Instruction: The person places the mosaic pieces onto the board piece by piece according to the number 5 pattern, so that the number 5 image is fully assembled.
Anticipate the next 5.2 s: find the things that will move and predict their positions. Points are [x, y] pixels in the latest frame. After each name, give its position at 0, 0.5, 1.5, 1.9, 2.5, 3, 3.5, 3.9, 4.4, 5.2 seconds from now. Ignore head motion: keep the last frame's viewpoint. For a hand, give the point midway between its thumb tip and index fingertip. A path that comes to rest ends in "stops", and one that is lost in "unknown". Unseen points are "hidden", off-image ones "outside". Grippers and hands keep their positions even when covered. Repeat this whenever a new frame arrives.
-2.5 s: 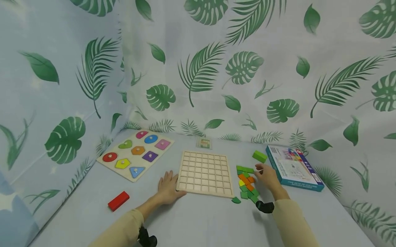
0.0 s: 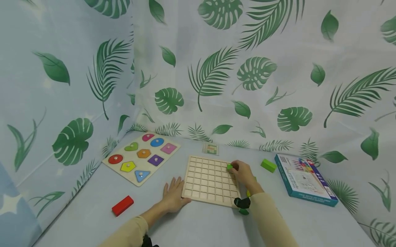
light green square tile: [253, 178] [253, 178] [253, 178] [253, 178] [253, 178] [253, 178] [253, 178] [254, 178] [254, 176] [236, 169]
right hand: [236, 167] [233, 167] [234, 167] [242, 166] [258, 170] [264, 176] [262, 177] [260, 176] [261, 174] [244, 167]

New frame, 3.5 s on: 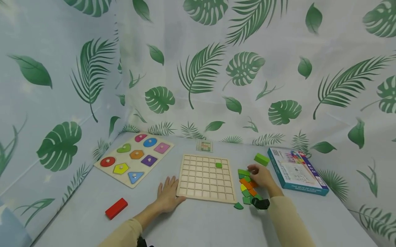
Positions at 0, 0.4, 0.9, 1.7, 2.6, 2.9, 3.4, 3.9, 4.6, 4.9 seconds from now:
light green square tile: [246, 173] [247, 173] [248, 171] [230, 165] [215, 162] [212, 162] stops
right hand: [255, 171] [254, 171] [255, 169] [237, 162] [221, 160] [218, 161] [218, 163] [219, 162] [236, 160] [242, 162]

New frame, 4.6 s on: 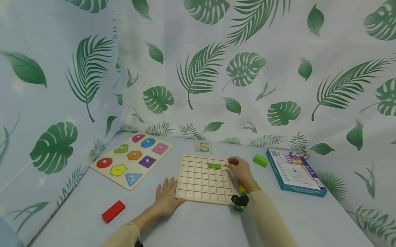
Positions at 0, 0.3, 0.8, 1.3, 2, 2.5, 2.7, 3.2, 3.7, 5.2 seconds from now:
light green square tile: [246, 180] [246, 180] [246, 180] [246, 180] [246, 180] [244, 179] [244, 179] [241, 175] [233, 170] [207, 165]
right hand: [235, 161] [241, 163] [248, 167] [253, 173] [255, 179] [251, 178] [251, 178] [250, 175] [240, 169] [214, 162]

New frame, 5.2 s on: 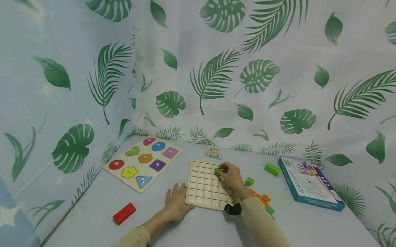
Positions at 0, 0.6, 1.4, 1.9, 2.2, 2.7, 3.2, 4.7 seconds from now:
right hand: [224, 169] [221, 170] [222, 170] [232, 172] [241, 173] [253, 178] stops

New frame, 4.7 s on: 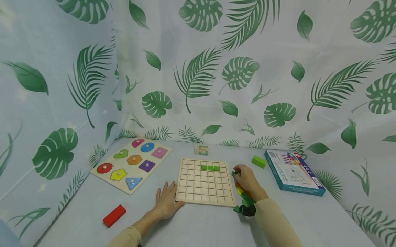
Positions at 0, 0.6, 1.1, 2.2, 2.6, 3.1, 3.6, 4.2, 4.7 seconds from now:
dark green quarter-circle tile: [234, 173] [219, 168] [213, 167] [201, 164] [199, 164] stops
right hand: [241, 172] [226, 167] [220, 166] [203, 163] [201, 163] [203, 164] [206, 162] [227, 163] [245, 168]

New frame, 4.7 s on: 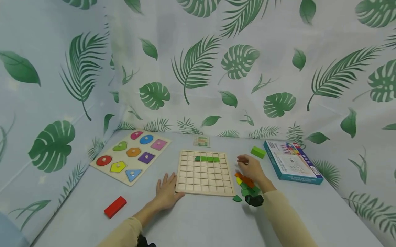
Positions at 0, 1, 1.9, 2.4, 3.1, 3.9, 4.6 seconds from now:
orange square tile: hidden [253, 180] [254, 177] [247, 171] [232, 169] [217, 170] [206, 168]
right hand: [245, 159] [255, 173] [260, 175] [253, 168] [239, 166] [224, 167] [212, 165]

